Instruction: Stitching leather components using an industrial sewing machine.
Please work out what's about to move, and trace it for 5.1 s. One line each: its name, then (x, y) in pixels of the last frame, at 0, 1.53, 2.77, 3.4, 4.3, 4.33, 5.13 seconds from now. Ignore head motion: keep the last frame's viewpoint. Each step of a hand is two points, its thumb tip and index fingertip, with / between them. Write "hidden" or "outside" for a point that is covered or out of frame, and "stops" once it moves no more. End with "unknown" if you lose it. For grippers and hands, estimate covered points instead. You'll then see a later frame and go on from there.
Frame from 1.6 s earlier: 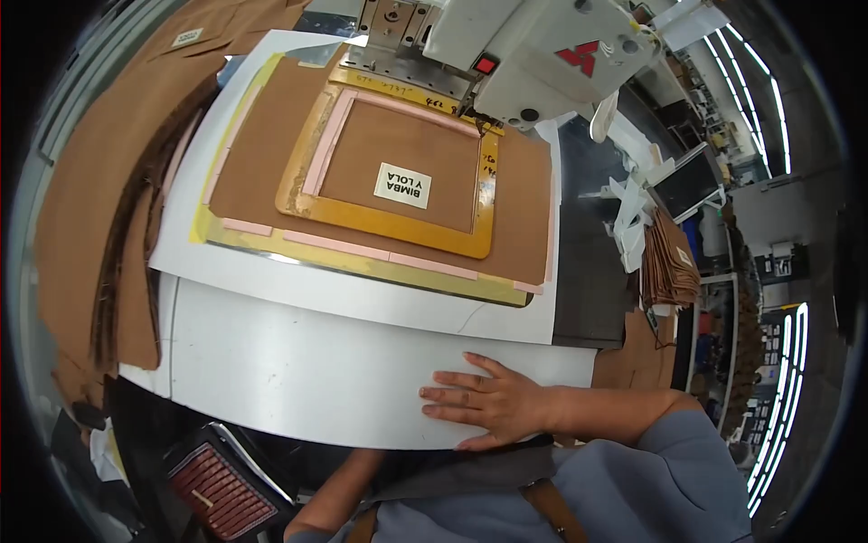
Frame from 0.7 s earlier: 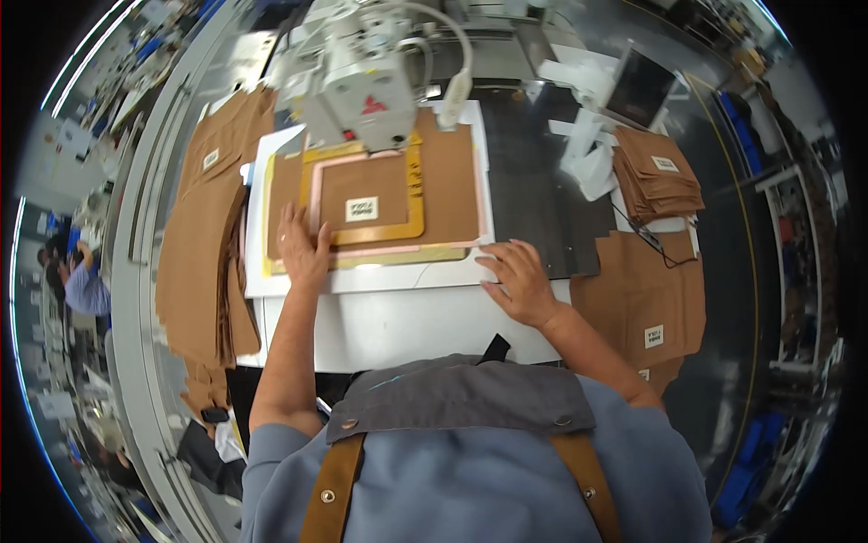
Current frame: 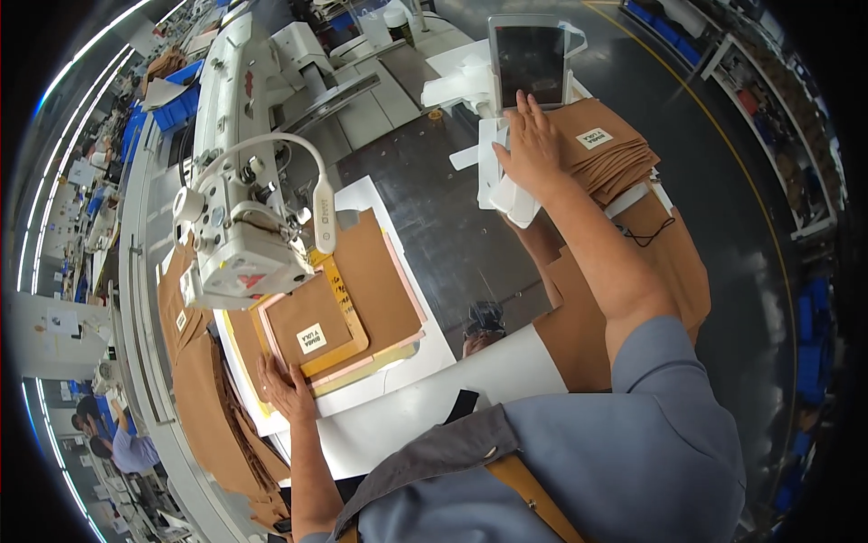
left hand: (291, 366)/(269, 357) (288, 374)/(261, 364) (354, 339)/(339, 322) (298, 382)/(278, 371) (303, 380)/(283, 371) (303, 379)/(283, 370) (338, 285)/(337, 266)
right hand: (496, 144)/(507, 113) (539, 94)/(560, 77) (475, 126)/(482, 97) (533, 101)/(552, 84) (544, 87)/(568, 72) (545, 86)/(569, 72) (377, 275)/(364, 261)

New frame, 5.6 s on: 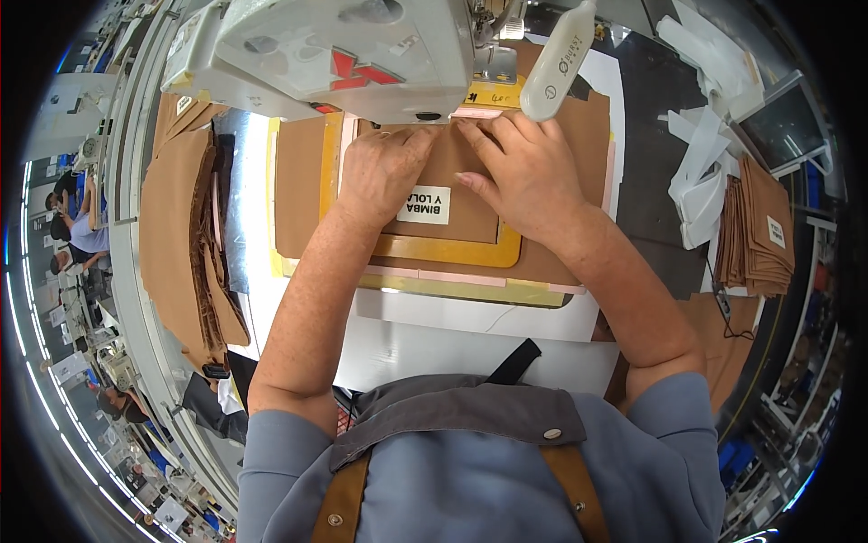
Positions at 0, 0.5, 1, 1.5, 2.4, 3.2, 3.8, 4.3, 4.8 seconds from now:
left hand: (421, 145)/(431, 129) (446, 162)/(455, 125) (442, 170)/(442, 136) (443, 176)/(446, 139) (442, 183)/(442, 137) (457, 179)/(454, 135) (453, 185)/(447, 136) stops
right hand: (466, 175)/(468, 130) (469, 166)/(465, 130) (462, 170)/(464, 127) (471, 179)/(476, 135) (757, 144)/(777, 150) (766, 141)/(784, 150) (479, 195)/(493, 140) (478, 192)/(491, 140) (480, 187)/(492, 139)

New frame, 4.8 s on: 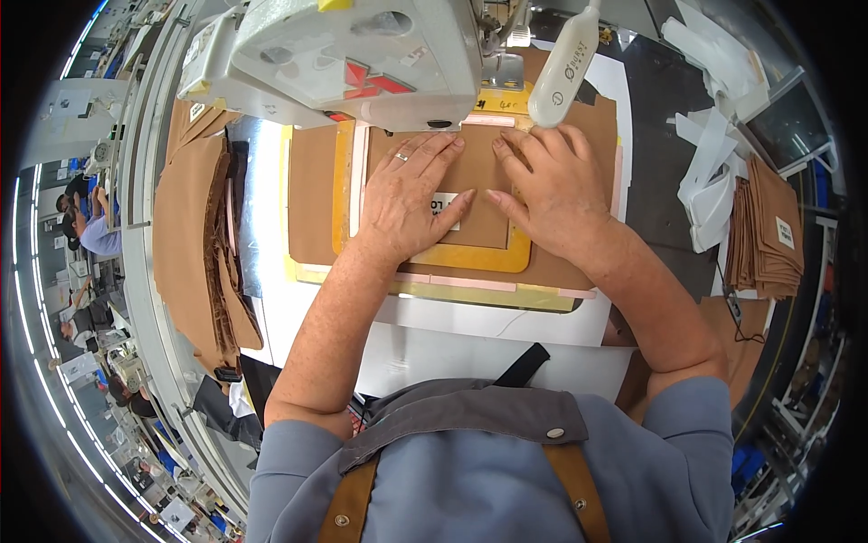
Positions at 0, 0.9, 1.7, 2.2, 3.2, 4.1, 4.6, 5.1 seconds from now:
brown panel with labelled pocket: (448, 189) (403, 185) (400, 183) (400, 187) (400, 191) (403, 187) (397, 185) (394, 180)
left hand: (466, 191)/(459, 144) (414, 184)/(409, 138) (436, 183)/(443, 138) (442, 176)/(458, 139) (449, 177)/(465, 135) (439, 172)/(456, 140) (434, 168)/(453, 135) (435, 169)/(449, 139)
right hand: (495, 193)/(507, 146) (452, 190)/(461, 145) (455, 188)/(459, 144) (471, 227)/(463, 210) (465, 245)/(463, 237) (466, 262)/(460, 238) (465, 273)/(458, 242) (463, 274)/(458, 244)

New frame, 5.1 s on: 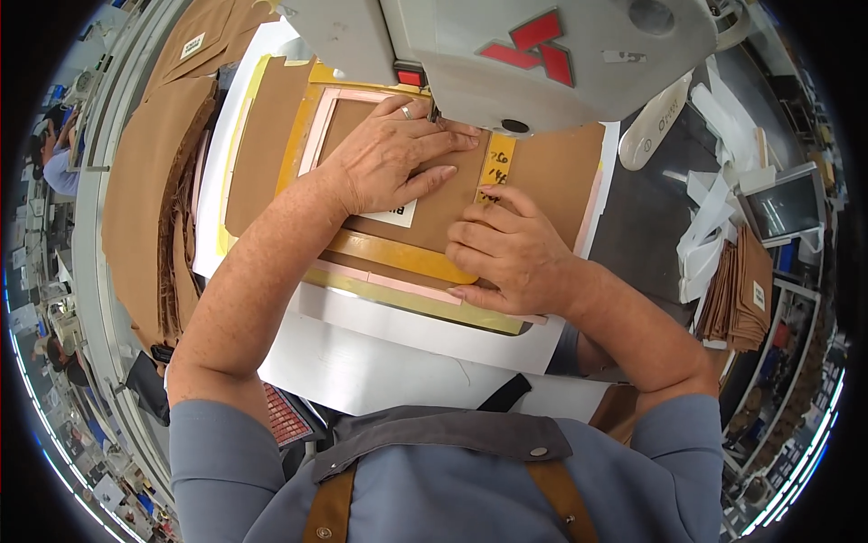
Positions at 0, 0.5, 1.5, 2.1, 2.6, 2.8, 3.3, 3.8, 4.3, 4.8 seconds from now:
brown panel with labelled pocket: (400, 174) (399, 175) (411, 152) (419, 123) (436, 133) (442, 121) (444, 123) (414, 101) (527, 94) (534, 99)
left hand: (447, 172)/(468, 143) (446, 170)/(468, 141) (448, 153)/(453, 130) (451, 117)/(451, 95) (424, 99)/(422, 77) (419, 94)/(415, 72) (424, 66)/(417, 50) (265, 154)/(256, 128) (323, 252)/(297, 212) (363, 224)/(339, 174)
right hand: (457, 293)/(459, 259) (457, 294)/(458, 259) (458, 276)/(462, 242) (462, 241)/(471, 191) (474, 202)/(486, 154) (496, 194)/(499, 151) (496, 195)/(501, 154) (551, 187)/(567, 149) (616, 179)/(640, 155) (645, 196)/(674, 181)

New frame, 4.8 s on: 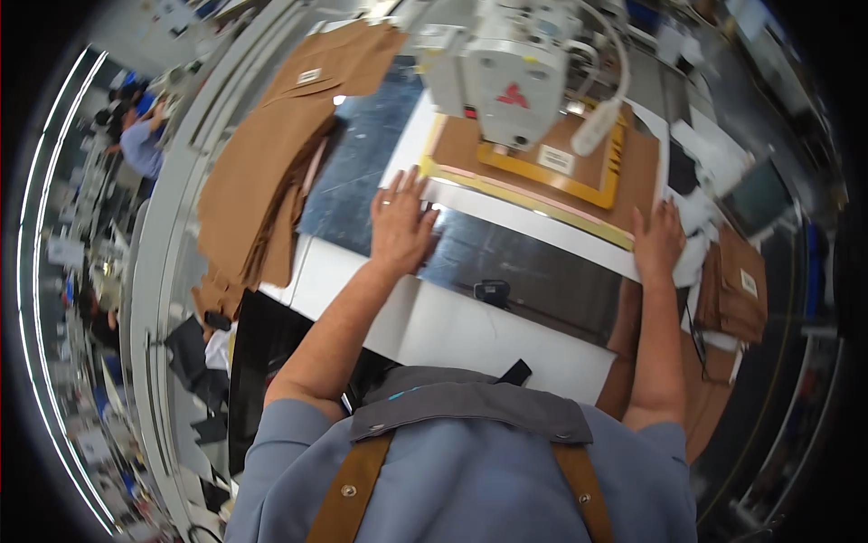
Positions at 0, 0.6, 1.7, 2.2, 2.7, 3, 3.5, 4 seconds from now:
brown panel with labelled pocket: (556, 147) (561, 151) (508, 263) (504, 272) (503, 276) (502, 275) (496, 280) (489, 279)
thread snips on a black cord: (698, 342) (698, 342) (698, 342) (701, 349) (700, 350) (703, 354) (625, 313) (621, 315)
left hand: (435, 213)/(424, 177) (469, 162)/(463, 159) (488, 287)/(499, 263) (494, 293)/(505, 262) (464, 265)/(471, 244) (461, 266)/(469, 244) (453, 262)/(469, 240) (398, 249)/(364, 216)
right hand: (640, 214)/(664, 203) (632, 210)/(639, 210) (679, 361)/(689, 358) (697, 361)/(708, 353) (699, 355)/(707, 350) (696, 361)/(699, 362) (619, 311)/(631, 302) (610, 309)/(626, 301)

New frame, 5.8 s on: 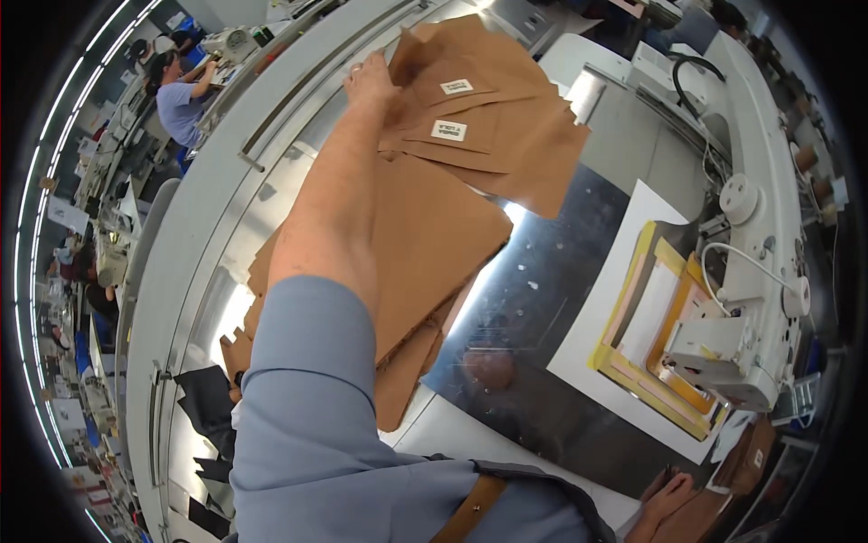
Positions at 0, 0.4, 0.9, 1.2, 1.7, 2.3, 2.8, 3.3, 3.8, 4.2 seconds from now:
brown panel with labelled pocket: (468, 79) (491, 97) (497, 83) (484, 128) stops
thread snips on a black cord: (665, 479) (661, 485) (662, 486) (666, 480) (665, 476) outside (705, 504) (702, 514) stops
left hand: (402, 84)/(380, 53) (479, 118)/(473, 100) (468, 93)/(463, 89) (448, 155)/(457, 139) (511, 443)/(532, 429) (503, 473)/(530, 461) (512, 469)/(537, 458) (529, 466)/(552, 455) stops
right hand: (683, 476)/(679, 478) (678, 482)/(676, 486) (677, 485)/(674, 489) (674, 482)/(673, 485) (664, 472)/(672, 473) (723, 534)/(728, 532) (703, 502)/(710, 499) (715, 446)/(718, 445) stops

